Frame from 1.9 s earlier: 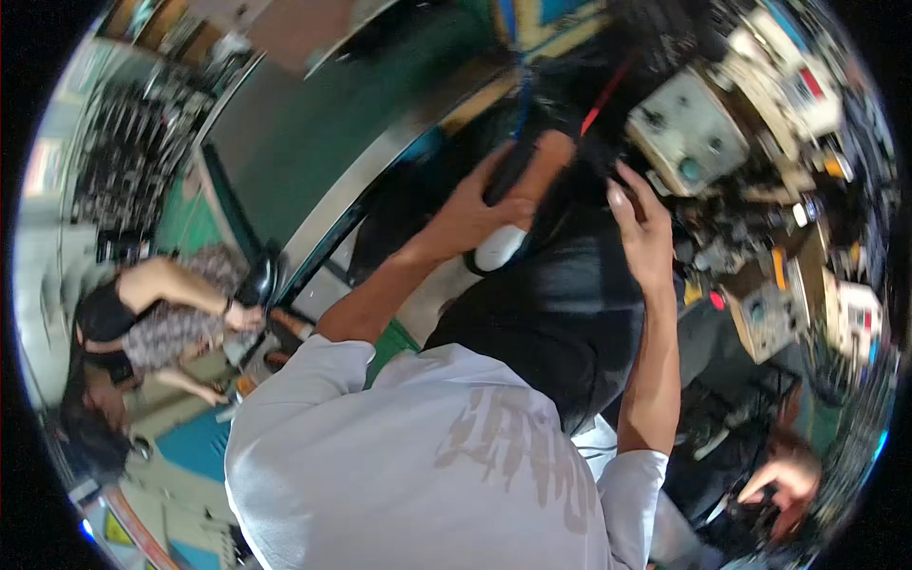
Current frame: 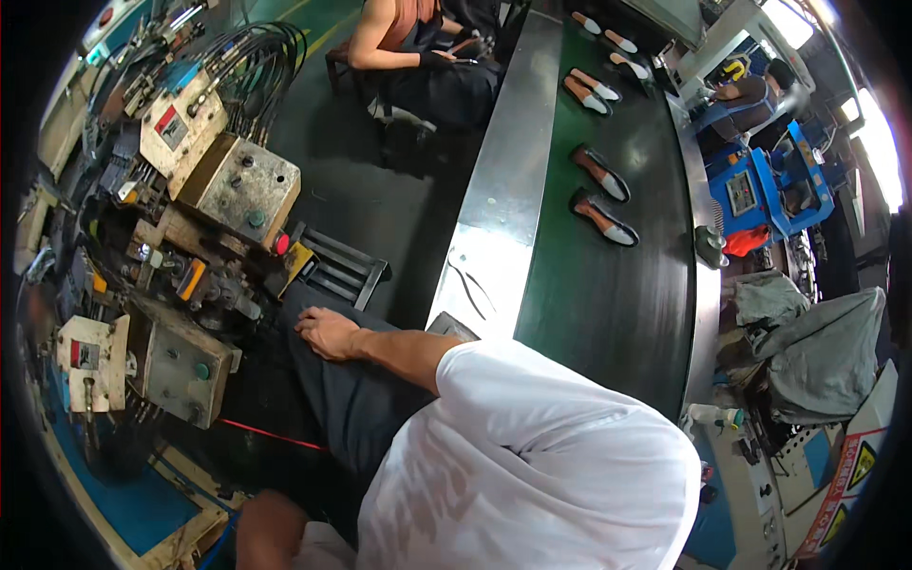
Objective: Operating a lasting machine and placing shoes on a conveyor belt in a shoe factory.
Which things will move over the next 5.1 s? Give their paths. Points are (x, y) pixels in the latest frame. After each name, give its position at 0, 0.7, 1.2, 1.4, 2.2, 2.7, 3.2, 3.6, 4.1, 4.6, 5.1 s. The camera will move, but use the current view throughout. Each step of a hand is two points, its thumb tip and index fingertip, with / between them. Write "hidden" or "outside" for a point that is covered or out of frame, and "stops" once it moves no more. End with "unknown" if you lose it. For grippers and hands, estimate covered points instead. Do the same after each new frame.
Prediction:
left hand: outside outside outside outside outside (309, 520)/(306, 539) (397, 357)/(406, 353) (409, 319)/(419, 328) (400, 320)/(403, 323) (396, 321)/(408, 329) (392, 324)/(405, 330)

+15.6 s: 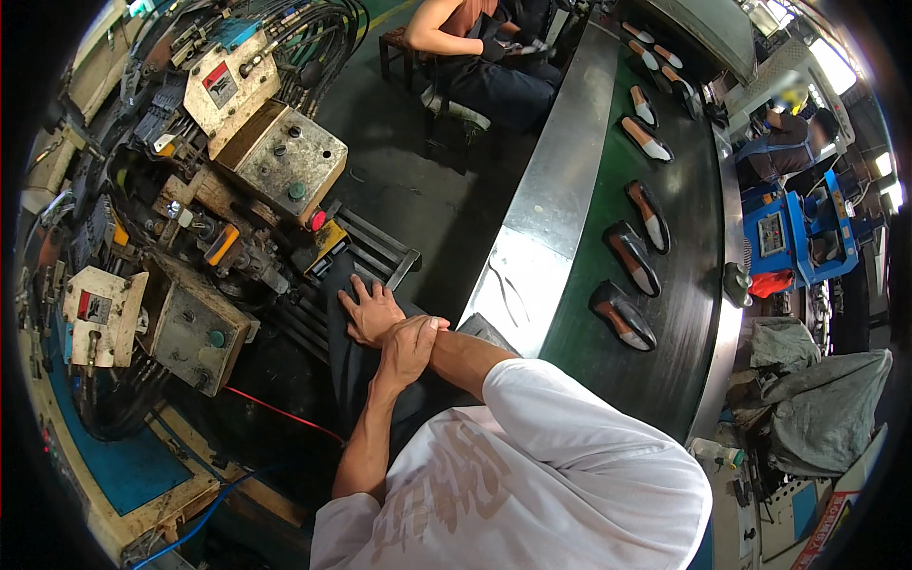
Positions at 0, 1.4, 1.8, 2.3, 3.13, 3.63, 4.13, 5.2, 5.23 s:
black shoe with tan and white sole: (623, 316) (623, 316) (623, 316) (623, 316) (623, 316) (623, 316) (603, 339) (340, 380) (340, 377)
left hand: (430, 321)/(441, 324) (431, 320)/(440, 324) (431, 320)/(440, 324) (431, 320)/(441, 324) (431, 322)/(440, 325) (481, 353)/(486, 338) (476, 348)/(480, 338) (346, 295)/(345, 284) (347, 294)/(345, 283)
right hand: (353, 329)/(342, 291) (353, 329)/(341, 292) (353, 329)/(341, 291) (353, 329)/(342, 292) (352, 330)/(341, 292) (517, 310)/(509, 293) (594, 349)/(626, 335) (434, 321)/(429, 312) (443, 314)/(435, 309)

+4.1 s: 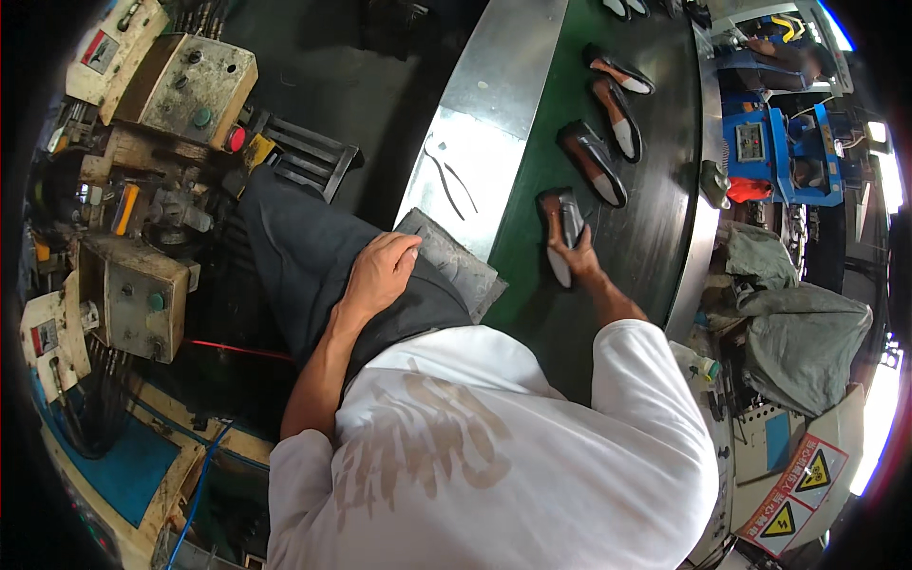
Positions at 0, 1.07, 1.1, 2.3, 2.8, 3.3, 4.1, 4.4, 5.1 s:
black shoe with tan and white sole: (561, 235) (234, 336) (234, 332) (37, 251) (53, 243) (44, 216) hidden hidden hidden
black shoe with tan and white sole: (593, 162) (593, 162) (593, 162) (593, 162) (593, 162) (593, 162) (593, 162) (593, 162) (564, 190)
left hand: (412, 252)/(416, 240) (258, 220)/(255, 208) (259, 218)/(256, 207) (242, 235)/(229, 232) (296, 317)/(284, 312) (285, 305)/(279, 299) (237, 247)/(229, 236) (307, 225)/(309, 215) (301, 226)/(308, 214)
right hand: (553, 240)/(587, 224) (356, 230)/(355, 218) (365, 220)/(360, 213) (117, 226)/(84, 222) (108, 233)/(82, 224) (71, 221)/(53, 215) unknown

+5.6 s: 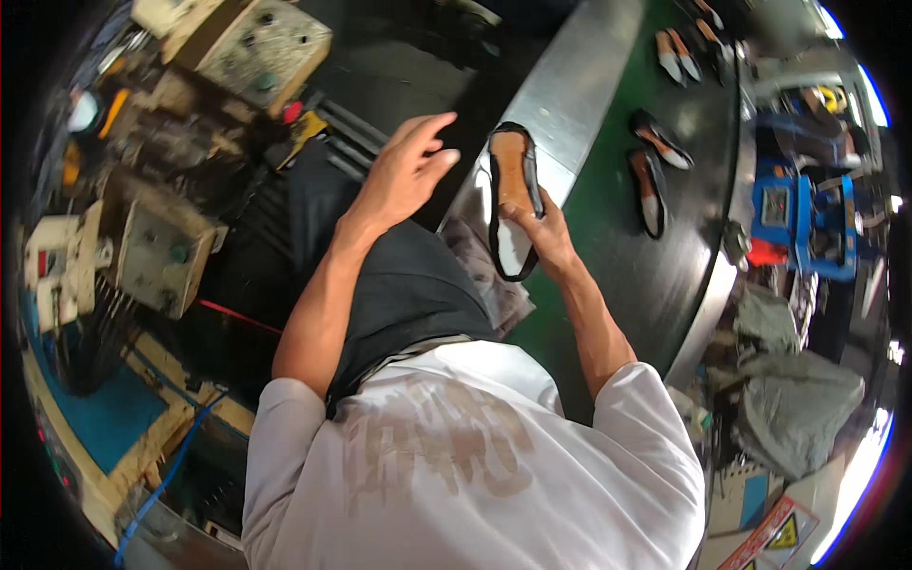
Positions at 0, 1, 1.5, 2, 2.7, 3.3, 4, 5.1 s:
black shoe with tan and white sole: (83, 111) hidden hidden hidden (129, 131) (155, 341) (262, 444) (448, 488)
black shoe with tan and white sole: (513, 199) (334, 258) (338, 257) (286, 249) (180, 124) (100, 134) (140, 86) (153, 83)
left hand: (450, 152)/(453, 119) (311, 214)/(314, 186) (327, 203)/(324, 184) (300, 194)/(300, 182) (118, 125)/(146, 111) (169, 362)/(188, 301) (258, 439)/(263, 421) (427, 496)/(428, 513)
right hand: (506, 206)/(519, 186) (358, 192)/(358, 174) (353, 194)/(358, 177) (392, 287)/(355, 266) (307, 172)/(263, 141) (169, 148)/(138, 130) (171, 118)/(137, 106) (174, 112)/(148, 91)

